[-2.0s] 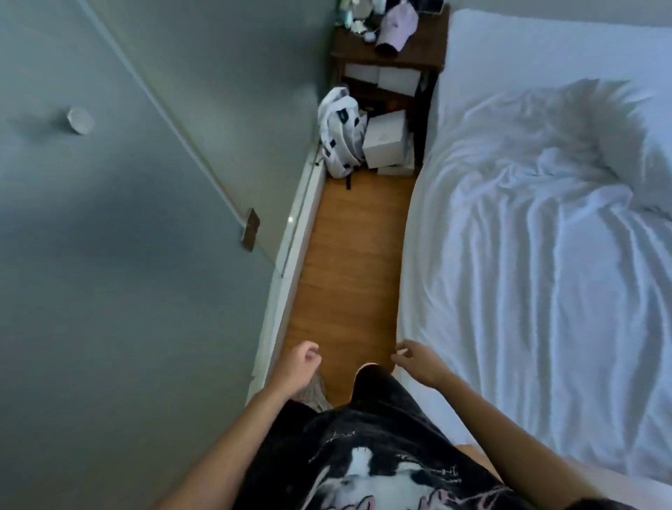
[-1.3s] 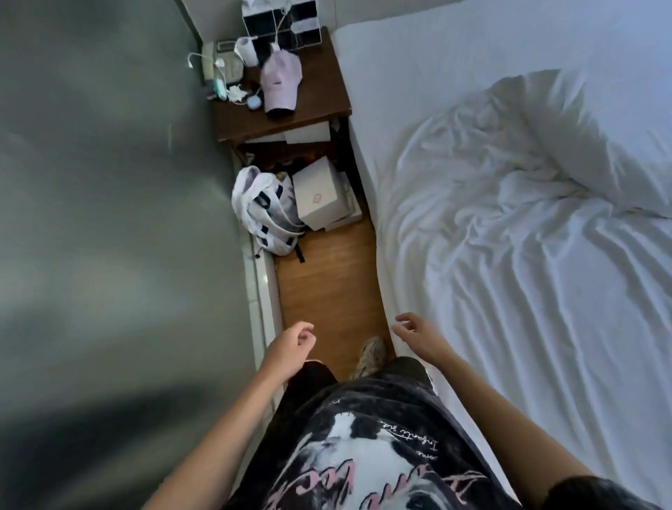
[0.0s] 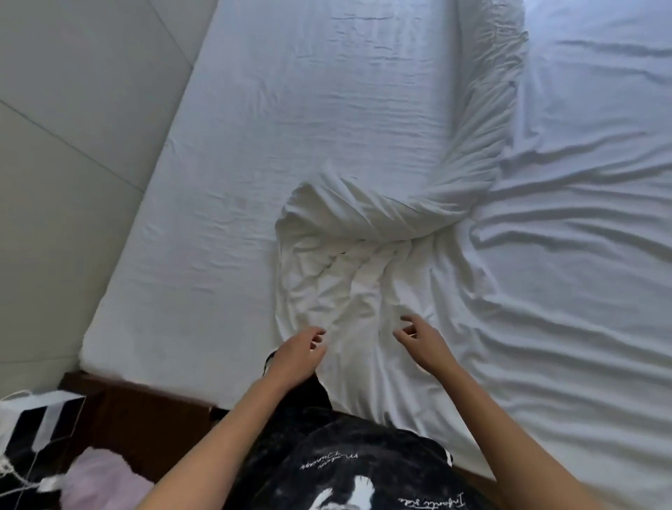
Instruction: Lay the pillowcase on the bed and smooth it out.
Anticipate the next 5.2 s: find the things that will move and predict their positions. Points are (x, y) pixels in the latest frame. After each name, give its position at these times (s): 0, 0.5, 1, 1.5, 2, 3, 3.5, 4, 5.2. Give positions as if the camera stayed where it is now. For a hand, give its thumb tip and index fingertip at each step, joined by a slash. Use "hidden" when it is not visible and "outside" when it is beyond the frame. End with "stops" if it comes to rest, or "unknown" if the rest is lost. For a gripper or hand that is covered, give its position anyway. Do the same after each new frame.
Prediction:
white duvet with cover: (478, 237) (478, 237) (400, 274) (388, 275) (398, 293) (410, 301) (427, 301) (406, 299) (371, 268)
left hand: (325, 343)/(325, 331) (342, 199)/(352, 188) (344, 214)/(341, 201) (326, 244)/(324, 222) (353, 301)/(339, 294) (358, 340)/(353, 322) (367, 324)/(352, 306) (317, 314)/(317, 296) (280, 250)/(281, 247)
right hand: (394, 330)/(399, 318) (369, 243)/(383, 225) (359, 226)/(378, 201) (370, 246)/(378, 219) (389, 293)/(396, 274) (388, 293)/(379, 274) (412, 318)/(404, 312) (381, 313)/(386, 292) (341, 234)/(337, 230)

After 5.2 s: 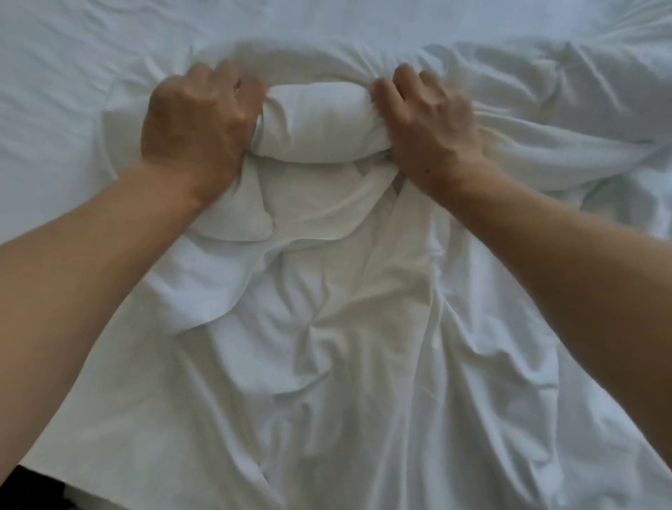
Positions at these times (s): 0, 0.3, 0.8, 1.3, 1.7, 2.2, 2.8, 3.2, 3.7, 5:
white duvet with cover: (394, 226) (387, 217) (399, 212) (377, 197) (374, 208) (375, 217) (441, 307) (484, 353) (490, 370) outside
left hand: (220, 99)/(226, 91) (247, 181)/(264, 133) (303, 254)/(295, 155) (229, 62)/(238, 54) (262, 219)/(255, 170) (275, 99)/(271, 32) (264, 380)/(267, 339) (321, 411)/(312, 378) (358, 377)/(302, 272) outside
right hand: (401, 114)/(393, 101) (395, 149)/(385, 140) (363, 214)/(353, 127) (374, 128)/(377, 90) (320, 195)/(333, 145) (350, 149)/(370, 128) (416, 273)/(411, 276) (436, 298)/(411, 221) (440, 371)/(456, 339) outside

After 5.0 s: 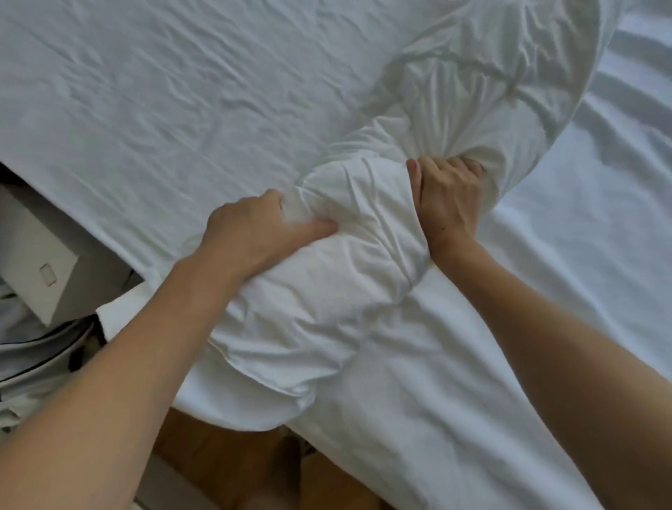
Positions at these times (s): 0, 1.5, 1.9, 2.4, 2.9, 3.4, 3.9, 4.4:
white duvet with cover: (425, 226) (400, 213) (401, 202) (410, 190) (365, 220) (353, 223) (367, 221) (447, 275)
left hand: (338, 222)/(284, 207) (337, 256)/(320, 222) (340, 253)/(327, 239) (311, 218)/(238, 146) (239, 233)/(262, 177) (255, 280)/(180, 176) (259, 320)/(264, 270) (347, 393)/(365, 376)
right hand: (423, 153)/(425, 188) (334, 175)/(359, 166) (345, 221)/(333, 191) (348, 168)/(433, 185) (355, 149)/(370, 140) (172, 371)/(194, 350) (349, 334)/(329, 320) (376, 207)/(376, 155)

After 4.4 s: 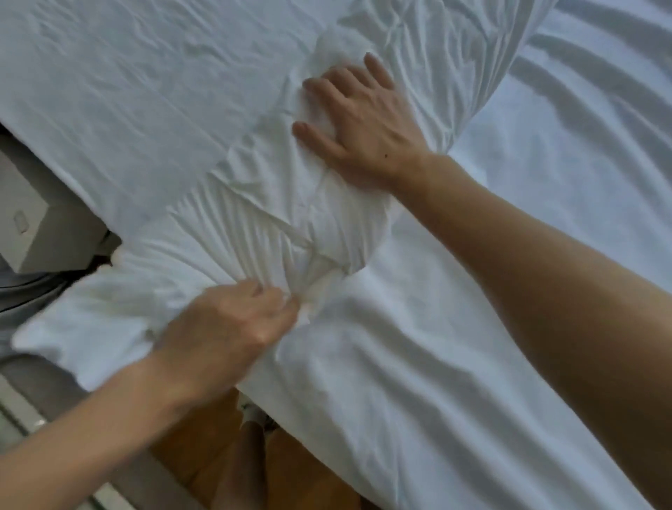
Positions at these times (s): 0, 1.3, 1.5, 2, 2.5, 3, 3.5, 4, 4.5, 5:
white duvet with cover: (368, 200) (447, 282) (446, 293) (433, 295) (448, 298) (519, 364) (621, 447) (644, 470) outside outside
left hand: (255, 310)/(282, 303) (431, 267)/(384, 285) (442, 282)/(404, 280) (348, 394)/(344, 394) (470, 359)/(440, 322) (529, 342)/(431, 313) outside outside outside unknown
right hand: (292, 119)/(304, 77) (421, 142)/(424, 116) (438, 155)/(463, 164) (431, 152)/(458, 157) (485, 178)/(487, 190) (611, 244)/(589, 267) outside outside outside outside

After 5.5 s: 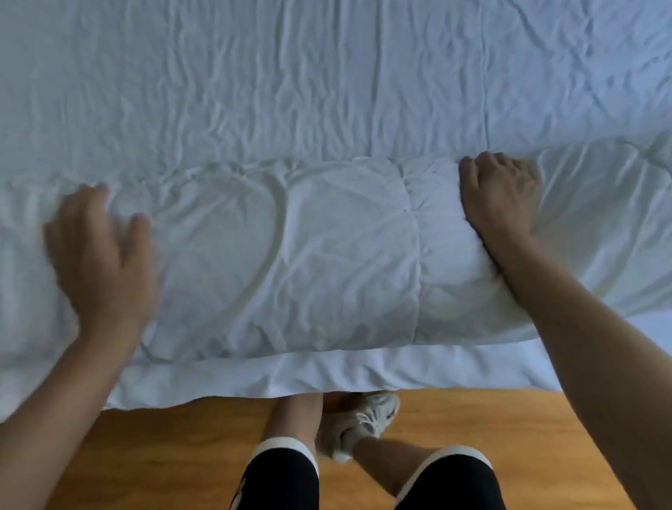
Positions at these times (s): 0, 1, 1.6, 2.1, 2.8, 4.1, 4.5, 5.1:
white duvet with cover: (341, 263) (604, 287) outside outside outside outside outside outside
left hand: (132, 207)/(102, 176) outside outside outside outside outside outside outside/(669, 336)
right hand: (473, 157)/(481, 176) outside outside outside outside outside outside outside

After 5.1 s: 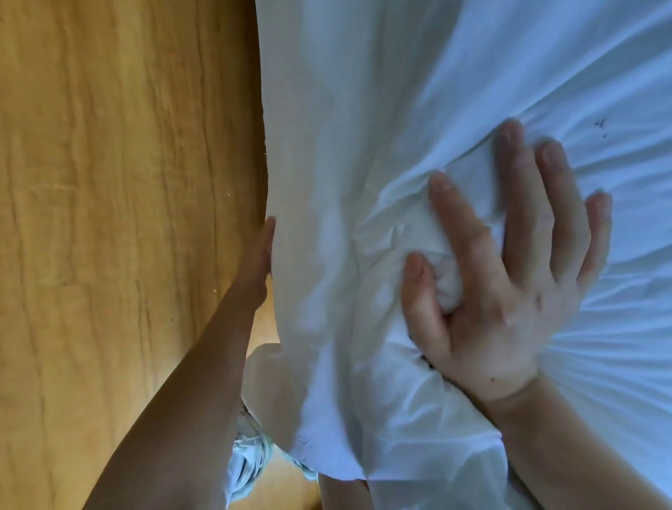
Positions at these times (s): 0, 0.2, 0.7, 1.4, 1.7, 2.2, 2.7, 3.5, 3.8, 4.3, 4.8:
white duvet with cover: (462, 221) (453, 236) (450, 216) outside hidden outside (574, 218) (601, 225) (546, 233) (512, 221) (512, 279)
left hand: (276, 235)/(280, 241) (260, 235)/(253, 231) (131, 335)/(113, 343) unknown
right hand: (425, 242)/(443, 174) (431, 242)/(447, 174) (429, 238)/(449, 173) (613, 251)/(503, 187) unknown

